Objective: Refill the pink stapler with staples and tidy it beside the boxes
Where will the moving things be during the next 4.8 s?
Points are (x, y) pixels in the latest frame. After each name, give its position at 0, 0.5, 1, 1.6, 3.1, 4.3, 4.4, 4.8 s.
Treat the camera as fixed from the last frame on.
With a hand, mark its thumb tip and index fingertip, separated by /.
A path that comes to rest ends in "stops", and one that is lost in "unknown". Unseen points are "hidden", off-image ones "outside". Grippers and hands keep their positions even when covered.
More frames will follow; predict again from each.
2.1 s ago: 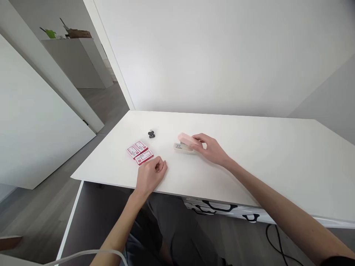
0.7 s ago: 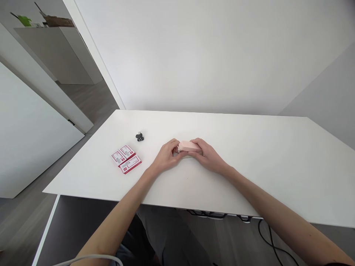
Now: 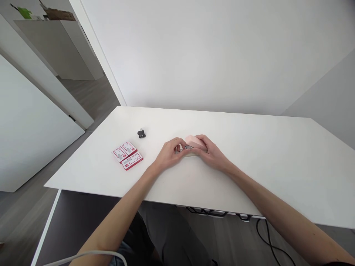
red and white staple box: (132, 160) (132, 160) (132, 160) (132, 160) (152, 173) (184, 165) (184, 165) (188, 152)
left hand: (192, 149)/(185, 151) (193, 153)/(190, 152) (192, 156)/(190, 149) (180, 145)/(180, 139) (156, 178)/(153, 170) (189, 174)/(184, 156) (187, 171)/(182, 155) (178, 159)/(177, 152)
right hand: (193, 148)/(192, 143) (194, 147)/(192, 139) (199, 144)/(197, 142) (204, 141)/(206, 130) (207, 137)/(209, 135) (190, 166)/(188, 158) (191, 163)/(189, 158) (196, 148)/(194, 148)

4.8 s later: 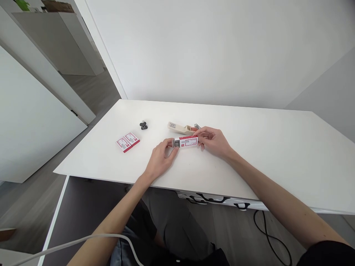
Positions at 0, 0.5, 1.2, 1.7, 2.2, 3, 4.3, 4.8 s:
red and white staple box: (187, 142) (188, 139) (188, 147) (194, 162) (178, 148) (141, 149) (138, 148) (138, 148)
strip of staples: hidden (184, 150) (184, 150) (184, 150) (184, 150) (184, 150) (187, 141) (195, 130)
left hand: (178, 148)/(177, 141) (178, 148)/(177, 143) (181, 147)/(184, 146) (188, 165)/(185, 165) (173, 147)/(172, 153) (145, 152)/(137, 148) (187, 143)/(184, 148) (182, 136)/(181, 130)
right hand: (195, 137)/(194, 138) (197, 135)/(198, 140) (196, 143)/(194, 142) (209, 165)/(193, 156) (197, 154)/(188, 144) (189, 154)/(188, 146) (188, 145)/(189, 143) (195, 132)/(194, 132)

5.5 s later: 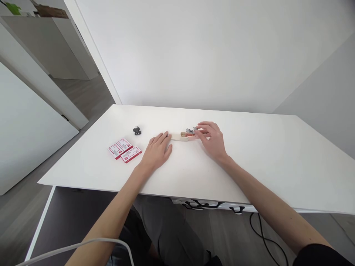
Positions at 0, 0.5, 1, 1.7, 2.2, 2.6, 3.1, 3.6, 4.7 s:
pink stapler: (186, 136) (188, 136) (188, 137) (188, 137) (188, 137) (190, 137) (191, 136) (194, 138) (190, 143)
left hand: (171, 146)/(172, 136) (171, 147)/(174, 139) (172, 147)/(174, 139) (173, 148)/(175, 140) (173, 148)/(175, 140) (172, 147)/(175, 140) (171, 148)/(174, 139) (174, 152)/(182, 144) (175, 153)/(181, 145)
right hand: (196, 131)/(195, 129) (197, 132)/(194, 133) (197, 133)/(195, 133) (200, 131)/(195, 132) (200, 133)/(194, 133) (204, 127)/(201, 126) (203, 122)/(204, 126) (198, 129)/(198, 125) (188, 141)/(188, 135)

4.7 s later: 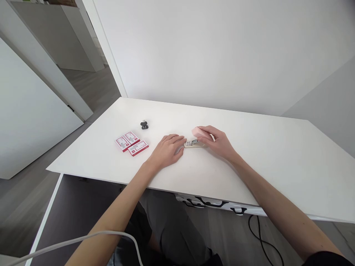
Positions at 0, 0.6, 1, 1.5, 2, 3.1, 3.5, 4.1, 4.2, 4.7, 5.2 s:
pink stapler: (199, 139) (197, 140) (197, 140) (198, 140) (203, 146) (203, 148) (202, 147) (202, 146) stops
red and white staple box: (138, 148) (138, 148) (138, 148) (140, 148) (150, 151) (197, 158) stops
red and white staple box: (123, 143) (123, 143) (123, 143) (123, 143) (123, 143) (123, 143) (122, 142) (178, 151) (181, 151) (191, 149) (193, 150)
red and white staple box: (131, 138) (131, 138) (131, 138) (131, 138) (131, 138) (131, 139) (131, 139) (188, 150) (191, 151) (198, 152) (194, 159)
left hand: (183, 148)/(189, 141) (182, 148)/(188, 142) (178, 146)/(183, 138) (142, 155)/(140, 143) (155, 166)/(156, 155) (147, 147)/(143, 135) (136, 143)/(122, 130) (189, 161)/(185, 135) (192, 161)/(189, 135) (202, 162)/(197, 129) (160, 131)/(155, 120)
right hand: (198, 137)/(196, 131) (195, 142)/(193, 135) (195, 143)/(194, 135) (197, 143)/(197, 136) (203, 158)/(204, 145) (204, 163)/(207, 145) (209, 158)/(209, 144) (209, 154)/(207, 145) (208, 155)/(206, 146) (207, 156)/(203, 150) (207, 157)/(203, 150)

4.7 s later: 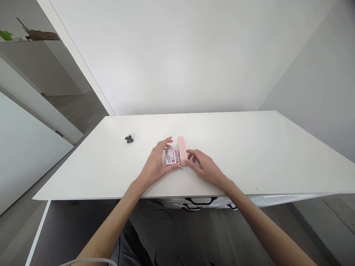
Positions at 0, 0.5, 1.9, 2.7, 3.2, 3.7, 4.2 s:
red and white staple box: (177, 157) (175, 164) stops
black binder clips: (129, 139) (132, 140) (173, 146) stops
left hand: (181, 166)/(172, 138) (143, 144)/(138, 135) (158, 155)/(165, 144) (179, 172)/(169, 138) (179, 169)/(169, 138) (154, 151)/(151, 139) (127, 151)/(127, 143)
right hand: (187, 160)/(185, 155) (187, 161)/(185, 155) (187, 161)/(185, 156) (187, 161)/(185, 156) (188, 161)/(186, 156) (193, 157)/(191, 152) (134, 172)/(139, 154)

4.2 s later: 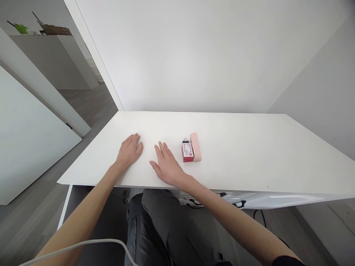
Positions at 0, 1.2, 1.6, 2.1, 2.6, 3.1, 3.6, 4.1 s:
pink stapler: (195, 147) (208, 146) (233, 144) (261, 145) (263, 144) (265, 145) stops
red and white staple box: (188, 160) (201, 157) (224, 154) (251, 156) (252, 156) (255, 157) (256, 158) (258, 159)
red and white staple box: (187, 150) (200, 147) (225, 146) (253, 146) (255, 146) (257, 147) stops
red and white staple box: (188, 158) (200, 155) (224, 153) (252, 154) (254, 154) (256, 155) stops
black binder clips: (186, 141) (193, 141) (216, 139) (243, 140) (244, 140) (247, 140) stops
right hand: (150, 162)/(154, 146) (172, 141)/(179, 133) (195, 138)/(201, 130) (219, 137)/(224, 131) (220, 136)/(226, 131) (223, 136)/(228, 131) stops

